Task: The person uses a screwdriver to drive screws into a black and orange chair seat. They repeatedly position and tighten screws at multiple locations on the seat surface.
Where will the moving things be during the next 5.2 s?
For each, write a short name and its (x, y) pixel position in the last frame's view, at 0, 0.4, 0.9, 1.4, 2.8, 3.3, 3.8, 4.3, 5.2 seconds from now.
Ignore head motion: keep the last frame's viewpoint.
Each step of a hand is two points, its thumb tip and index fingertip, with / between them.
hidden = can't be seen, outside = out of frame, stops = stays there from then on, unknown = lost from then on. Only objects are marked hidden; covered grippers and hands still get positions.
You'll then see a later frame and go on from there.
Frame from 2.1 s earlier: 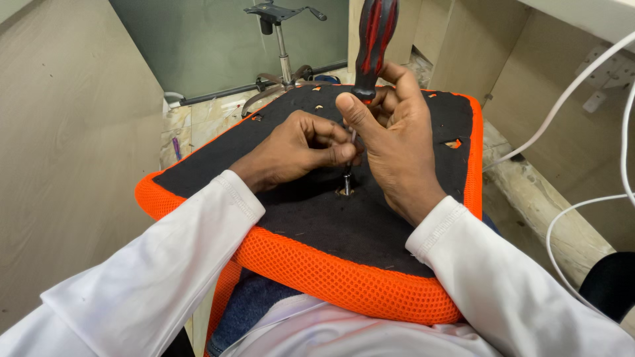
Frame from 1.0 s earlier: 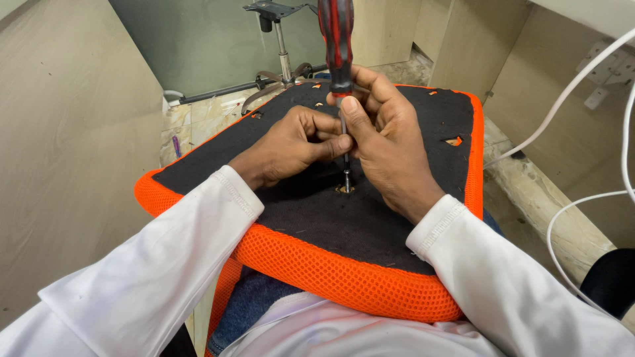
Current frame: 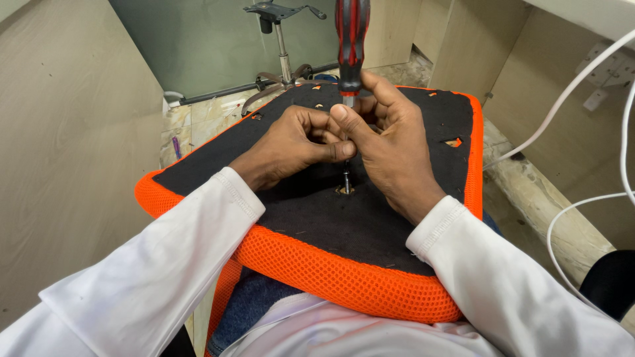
red and black screwdriver: (350, 79) (341, 77) (351, 78) (350, 80) (351, 78) (345, 77) (343, 75) (351, 67) (339, 69)
left hand: (350, 152)/(351, 146) (348, 150)/(353, 144) (350, 147)/(354, 149) (353, 150)/(355, 145) (346, 149)/(353, 143) (349, 151)/(362, 150) (355, 151)/(354, 151) (353, 160)/(361, 158) (351, 160)/(356, 156)
right hand: (336, 111)/(346, 72) (339, 106)/(344, 69) (336, 110)/(341, 84) (340, 97)/(345, 73) (365, 82)/(361, 73) (364, 80)/(339, 110) (353, 73)/(341, 76) (362, 76)/(335, 86) (340, 85)/(328, 81)

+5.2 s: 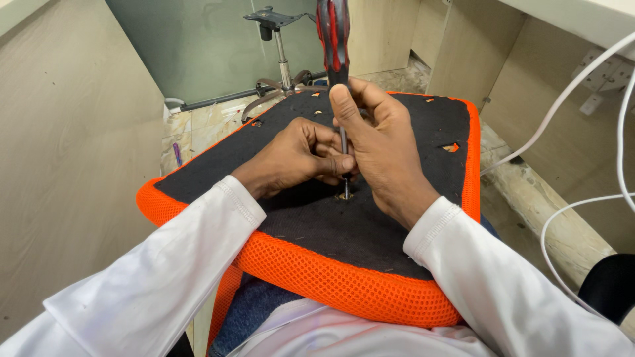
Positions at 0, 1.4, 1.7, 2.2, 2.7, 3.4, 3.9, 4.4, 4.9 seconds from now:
red and black screwdriver: (338, 76) (351, 82) (352, 74) (367, 85) (393, 84) (399, 86) (403, 113) (396, 120) (414, 119)
dark metal screw: (346, 188) (349, 188) (348, 189) (348, 190) (343, 181) (336, 178) (286, 165) (283, 167) (278, 166)
left hand: (351, 164)/(356, 161) (354, 166)/(364, 157) (352, 167)/(360, 155) (353, 178)/(353, 167) (347, 191)/(363, 180) (348, 180)/(353, 172) (288, 174)/(295, 163) (281, 175)/(290, 157) (273, 135)/(273, 131)
right hand: (339, 91)/(328, 87) (372, 74)/(333, 86) (348, 89)/(349, 78) (338, 93)/(338, 78) (367, 79)/(354, 84) (377, 84)/(360, 87) (358, 100)/(360, 106) (347, 96)/(343, 130) (378, 92)/(380, 105)

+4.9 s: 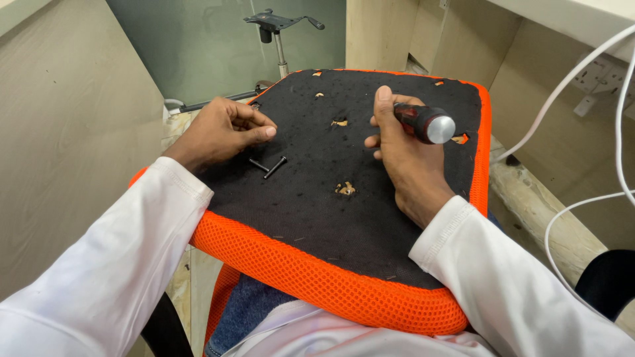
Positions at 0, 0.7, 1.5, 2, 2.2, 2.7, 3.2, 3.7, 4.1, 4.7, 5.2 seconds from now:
red and black screwdriver: (415, 119) (427, 117) (398, 108) (369, 110) (387, 101) (398, 113) (432, 100) (383, 124) (380, 114) (392, 111) (400, 119)
black and orange chair seat: (335, 184) (335, 184) (335, 184) (335, 184) (335, 184) (335, 184) (335, 184) (336, 183) (342, 185) (352, 189) (356, 194)
left hand: (273, 134)/(273, 130) (287, 131)/(287, 124) (316, 157)/(319, 148) (327, 167)/(331, 157) (348, 192)/(350, 183) (360, 214)/(347, 204) (360, 210)/(345, 195) (379, 201)/(339, 201) (376, 200)/(343, 197) (373, 202)/(349, 199) (360, 207)/(340, 203)
right hand: (379, 92)/(380, 105) (392, 95)/(388, 113) (356, 99)/(362, 122) (332, 110)/(348, 128) (343, 93)/(355, 123) (361, 98)/(370, 116) (403, 81)/(407, 96) (366, 127)/(383, 113) (385, 129)/(390, 108) (393, 116)/(405, 97) (412, 123)/(412, 101)

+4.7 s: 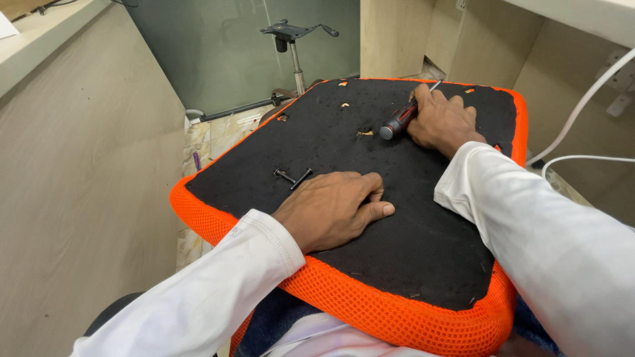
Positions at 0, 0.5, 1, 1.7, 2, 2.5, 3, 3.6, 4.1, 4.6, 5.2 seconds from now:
red and black screwdriver: (406, 115) (414, 122) (421, 134) (429, 147) (426, 155) (421, 171) (421, 173) (427, 166) (426, 164) (417, 155) (478, 96)
black and orange chair seat: (369, 194) (373, 200) (381, 205) (379, 203) (378, 203) (370, 208) (366, 206) stops
left hand: (392, 208)/(367, 205) (379, 214)/(358, 210) (355, 222)/(344, 213) (317, 218)/(311, 210) (303, 212)/(304, 206) (278, 202)/(273, 202) (273, 201)/(268, 196) (348, 233)/(361, 212) (383, 283)/(405, 266) (399, 286)/(406, 251) (387, 231)/(392, 209)
right hand: (407, 119)/(418, 101) (426, 126)/(425, 104) (430, 136)/(435, 112) (443, 146)/(443, 133) (439, 155)/(442, 139) (444, 173)/(436, 161) (442, 173)/(438, 161) (438, 177)/(456, 160) (437, 176)/(450, 156) (422, 170)/(441, 152) (434, 105)/(463, 123)

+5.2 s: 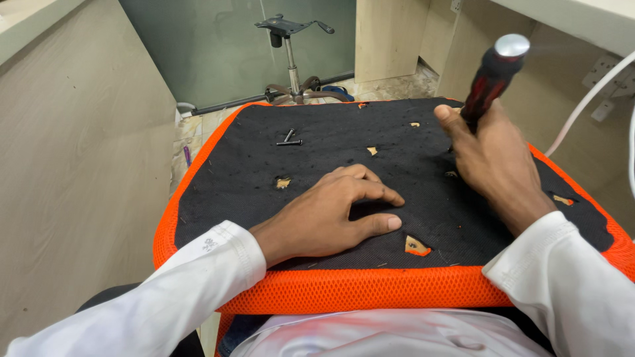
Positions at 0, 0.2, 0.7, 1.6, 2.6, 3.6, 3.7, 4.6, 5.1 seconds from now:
red and black screwdriver: (481, 99) (513, 92) (530, 99) (511, 90) (508, 90) (499, 90) (483, 89) stops
left hand: (394, 228)/(397, 207) (403, 209)/(396, 187) (411, 193)/(428, 182) (428, 194)/(460, 186) (442, 196)/(451, 184) (449, 194)/(451, 182) (451, 194)/(459, 181) (458, 230)/(456, 195) (444, 238)/(452, 202)
right hand: (439, 107)/(464, 125) (469, 97)/(484, 108) (490, 104)/(510, 118) (465, 112)/(503, 113) (470, 110)/(502, 111) (464, 113)/(493, 107) (456, 121)/(480, 113) (449, 126)/(470, 114) (446, 127)/(467, 115)

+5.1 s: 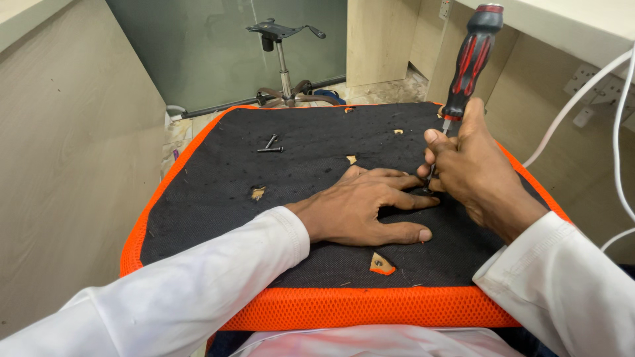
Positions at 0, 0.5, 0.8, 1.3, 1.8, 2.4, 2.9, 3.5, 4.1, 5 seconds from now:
red and black screwdriver: (458, 99) (447, 99) (440, 102) (419, 100) (401, 102) (395, 105) (377, 106) (361, 105) (374, 98) (372, 102)
black and orange chair seat: (350, 210) (350, 210) (352, 209) (349, 202) (353, 201) (353, 196) (353, 192) stops
left hand: (423, 242)/(432, 207) (403, 245)/(409, 207) (289, 335)/(353, 232) (253, 295)/(328, 227) (217, 257)/(296, 209) (205, 230)/(268, 192) (199, 216)/(260, 184) (348, 165)/(363, 153) (370, 179)/(367, 169) (370, 181)/(366, 168)
right hand: (426, 134)/(447, 122) (423, 130)/(442, 122) (421, 133)/(435, 124) (400, 135)/(414, 120) (383, 138)/(398, 114) (372, 141)/(383, 116) (355, 140)/(367, 115) (352, 144)/(362, 110) (360, 134)/(372, 121) (357, 122)/(376, 79)

